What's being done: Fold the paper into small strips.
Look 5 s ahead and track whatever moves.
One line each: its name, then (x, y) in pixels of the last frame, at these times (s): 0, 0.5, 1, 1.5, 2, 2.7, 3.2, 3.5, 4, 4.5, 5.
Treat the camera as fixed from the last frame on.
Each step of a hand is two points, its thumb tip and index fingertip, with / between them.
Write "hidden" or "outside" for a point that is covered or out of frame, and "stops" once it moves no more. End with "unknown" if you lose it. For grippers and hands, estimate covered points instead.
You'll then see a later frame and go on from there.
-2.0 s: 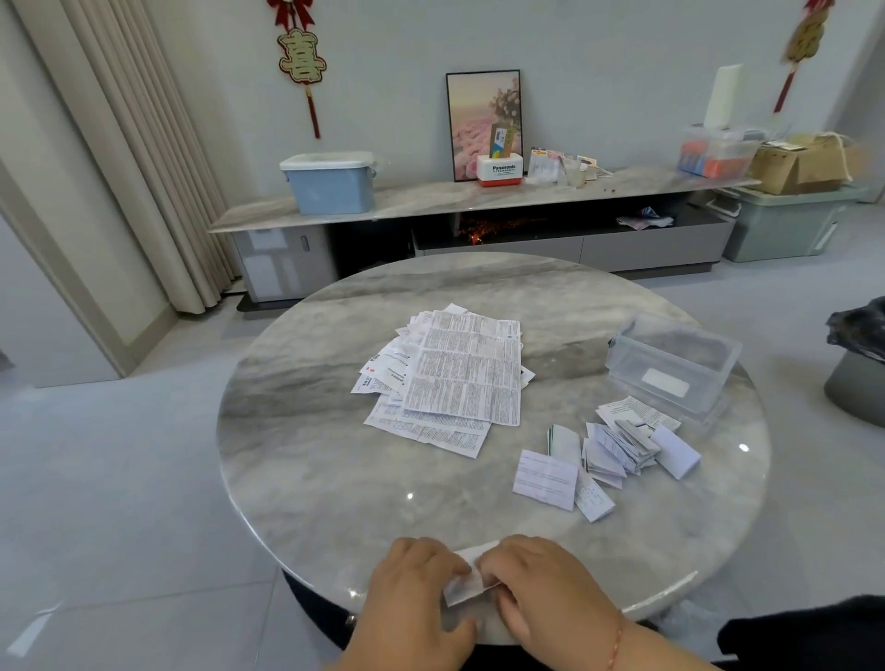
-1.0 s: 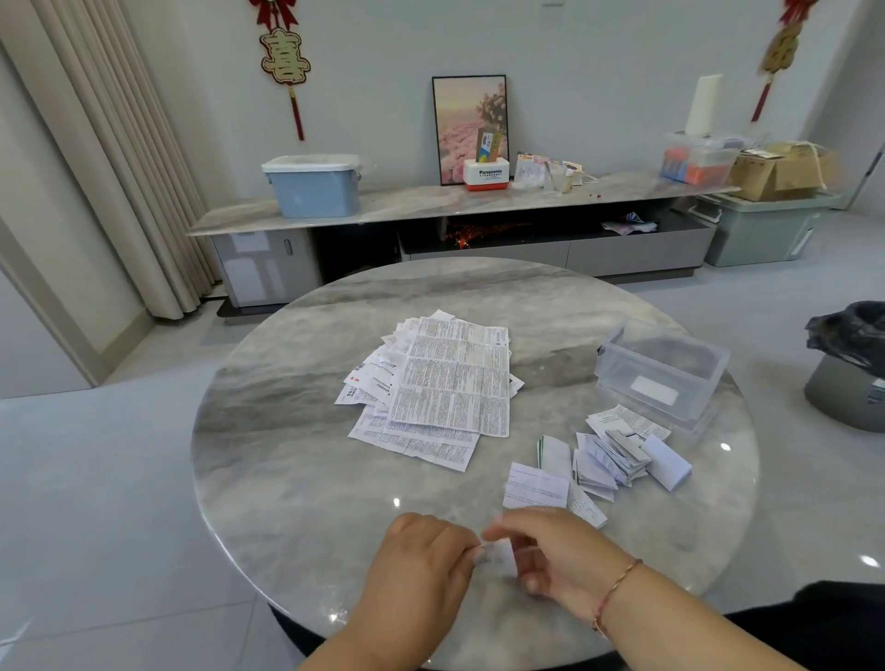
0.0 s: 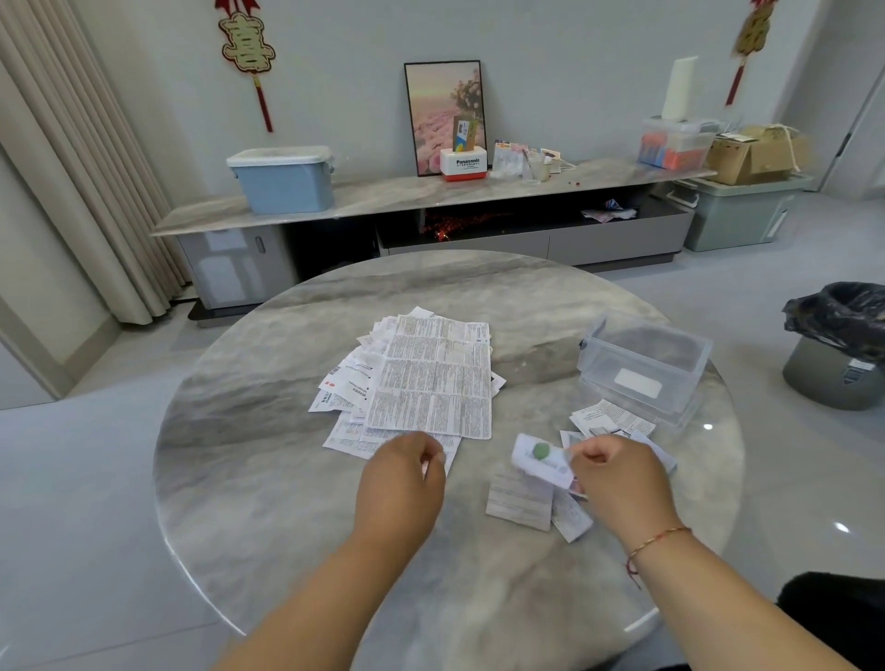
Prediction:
folded leaflet with green logo: (543, 461) (632, 447) stops
large densely printed leaflet: (433, 376) (437, 369) (438, 409) (455, 527) (444, 518) (447, 555) (445, 545) (441, 550) (444, 553) (454, 568) (437, 566)
left hand: (437, 450)/(440, 455) (416, 418)/(433, 412) (371, 498)/(400, 495) (395, 562)/(422, 516) (464, 590)/(449, 515) (404, 581)/(403, 550) (463, 619)/(457, 578) (433, 604)/(439, 600) (425, 578)/(407, 548) (437, 613)/(438, 611) (440, 585)/(413, 554)
right hand: (574, 452)/(563, 459) (506, 489)/(507, 457) (502, 543)/(513, 467) (498, 545)/(491, 526) (489, 570)/(497, 489) (525, 603)/(493, 513) (483, 544)/(499, 498) (489, 618)/(491, 525) (454, 553)/(472, 493) (481, 604)/(467, 537) (431, 572)/(465, 553)

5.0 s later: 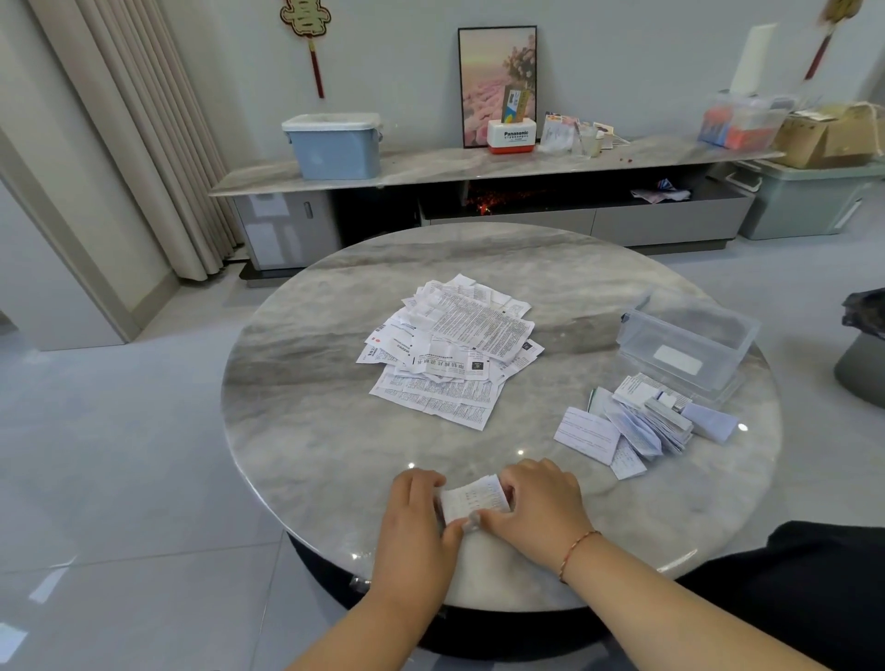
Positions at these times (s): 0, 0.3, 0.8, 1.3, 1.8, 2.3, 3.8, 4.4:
large densely printed leaflet: (473, 499) (470, 503) (469, 507) (480, 476) (610, 392) (602, 398) stops
medium printed leaflet: (474, 322) (474, 322) (474, 322) (474, 322) (474, 322) (474, 322) (474, 322) (460, 296)
left hand: (474, 519)/(451, 489) (453, 514)/(453, 496) (446, 520)/(455, 495) (458, 466)/(445, 483) (489, 394)/(484, 378) (512, 370)/(505, 351) (509, 349)/(488, 331) (484, 330)/(472, 307)
right hand: (466, 507)/(498, 494) (460, 511)/(494, 470) (482, 514)/(488, 458) (483, 468)/(503, 482) (628, 394)/(634, 417) (624, 373)/(651, 348) (564, 391)/(575, 366) (547, 391)/(559, 370)

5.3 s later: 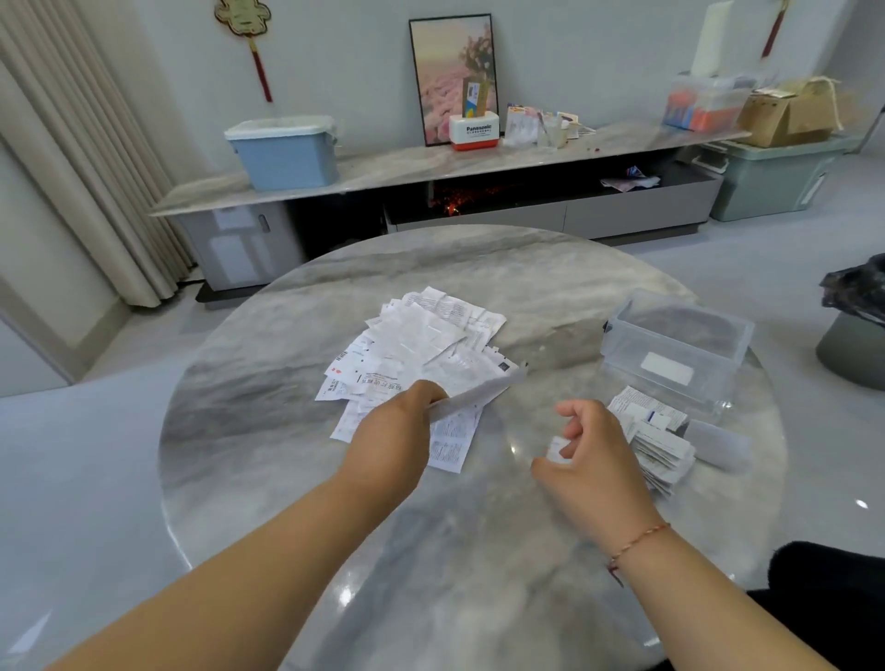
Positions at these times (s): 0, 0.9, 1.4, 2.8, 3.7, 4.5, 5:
medium printed leaflet: (470, 394) (469, 605) (463, 600) (470, 579) (521, 500) (536, 498) (612, 478)
small white leaflet: (419, 333) (419, 333) (419, 333) (419, 333) (419, 333) (389, 483) (378, 450)
long leaflet with QR code: (390, 376) (390, 376) (390, 376) (390, 376) (394, 376) (367, 514) (372, 461)
left hand: (415, 413)/(441, 399) outside/(480, 663) (438, 603)/(420, 542) (447, 593)/(452, 549) (444, 418)/(433, 400) (369, 670)/(395, 644) (375, 500)/(373, 475)
right hand: (528, 458)/(554, 410) (494, 582)/(537, 540) (486, 578)/(491, 534) (504, 567)/(517, 509) (493, 532)/(534, 534) (473, 604)/(468, 561) (537, 511)/(533, 464)

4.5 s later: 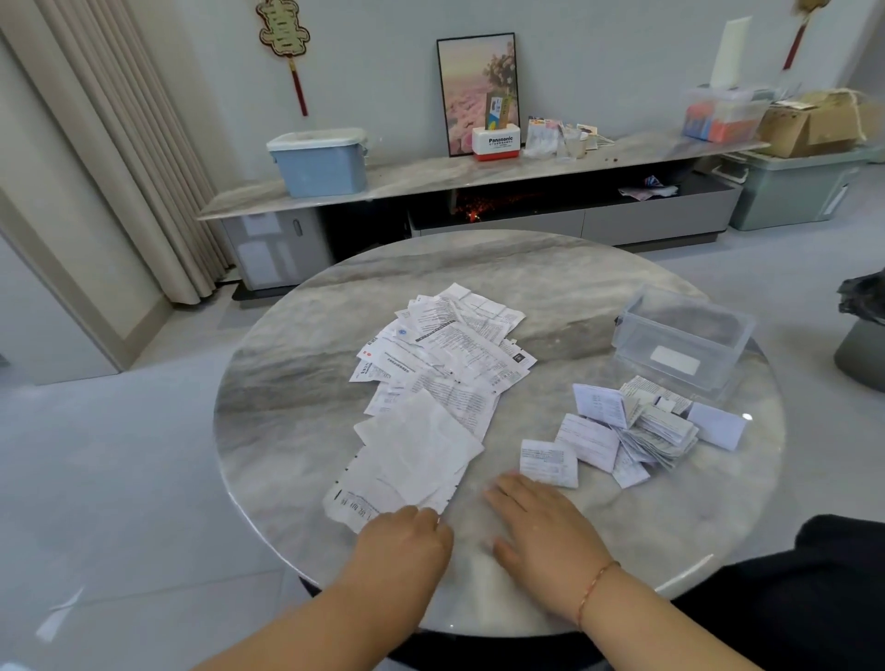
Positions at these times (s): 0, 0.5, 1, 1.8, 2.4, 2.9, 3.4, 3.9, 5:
medium printed leaflet: (549, 463) (617, 445) stops
small white leaflet: (420, 443) (409, 421) (512, 526) (515, 536) (507, 532) (511, 570) (511, 531) (517, 548) (529, 504)
long leaflet with QR code: (402, 466) (404, 428) (410, 463) stops
left hand: (401, 599)/(424, 577) (406, 463)/(404, 443) (477, 537)/(488, 529) (498, 580)/(496, 572) (495, 572)/(498, 545) (511, 587)/(493, 528) (493, 527)/(495, 532) (508, 544)/(495, 519) (496, 492)/(509, 498)
right hand: (492, 549)/(488, 518) (550, 474)/(547, 436) (533, 534)/(523, 470) (537, 605)/(537, 526) (507, 533)/(528, 494) (511, 575)/(504, 533) (522, 529)/(521, 531) (518, 537)/(549, 542) (538, 500)/(546, 517)

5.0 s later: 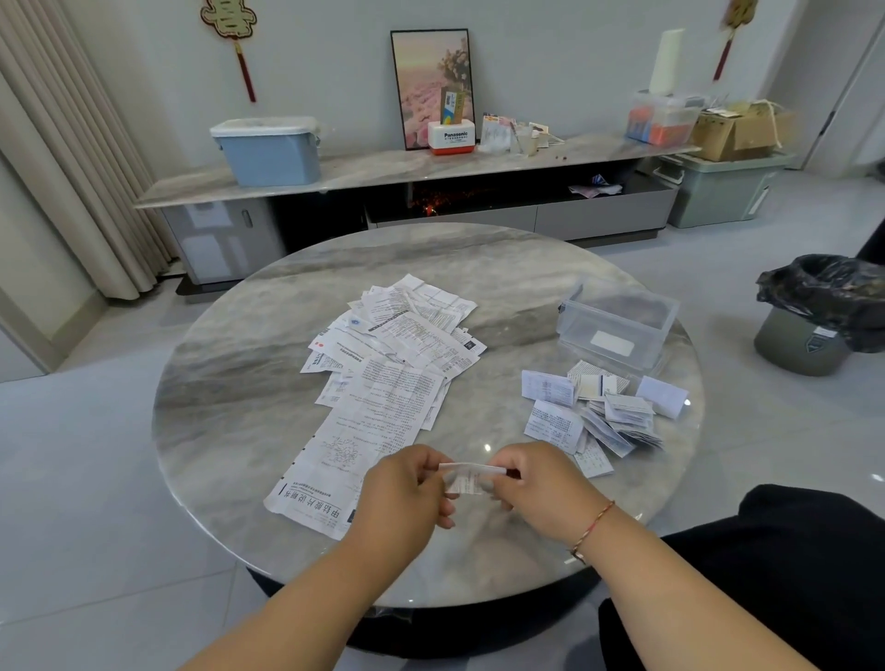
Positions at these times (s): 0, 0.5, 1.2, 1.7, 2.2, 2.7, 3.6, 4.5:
small white leaflet: (472, 477) (593, 417) hidden hidden hidden hidden hidden hidden
long leaflet with QR code: (357, 444) (358, 434) (427, 475) (454, 481) (462, 492) (443, 485) (447, 464) (454, 482)
left hand: (442, 470)/(454, 474) (379, 521)/(360, 489) (421, 468)/(408, 402) (415, 559)/(437, 523) (419, 513)/(428, 468) (421, 525)/(429, 517) (416, 470)/(418, 464) (436, 460)/(438, 472)
right hand: (482, 475)/(489, 490) (610, 412)/(599, 421) (448, 505)/(463, 513) (475, 492)/(489, 469) (483, 494)/(483, 472) (471, 546)/(465, 487) (470, 441)/(463, 446) (437, 463)/(443, 468)

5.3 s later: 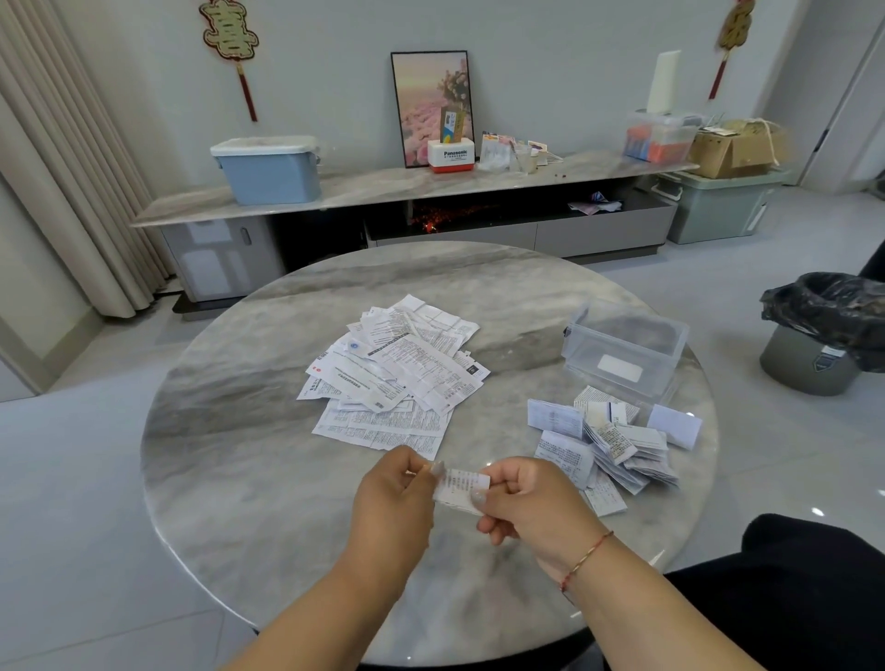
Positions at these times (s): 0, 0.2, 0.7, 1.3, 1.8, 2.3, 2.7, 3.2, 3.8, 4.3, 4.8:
long leaflet with QR code: (460, 488) (543, 417) (603, 403) stops
leaflet with blank white back: (425, 371) (425, 371) (425, 371) (428, 367) (445, 476) (448, 566) (453, 580) (449, 564) (448, 562) (433, 554) (474, 543)
left hand: (434, 462)/(430, 489) (418, 436)/(433, 446) (448, 406)/(426, 384) (422, 393)/(425, 396) (401, 475)/(388, 499) (450, 669)/(438, 570) (422, 624)/(436, 624) (441, 603)/(442, 579) (449, 572)/(434, 514) (414, 528)/(420, 537) (448, 503)/(443, 533)
right hand: (471, 500)/(470, 498) (574, 428)/(559, 417) (631, 407)/(627, 416) (622, 359)/(623, 362) (478, 495)/(487, 440) (467, 554)/(476, 494) (459, 632)/(461, 563) (467, 553)/(467, 521) (454, 582)/(447, 525) (456, 568)/(449, 572) (487, 513)/(482, 524)

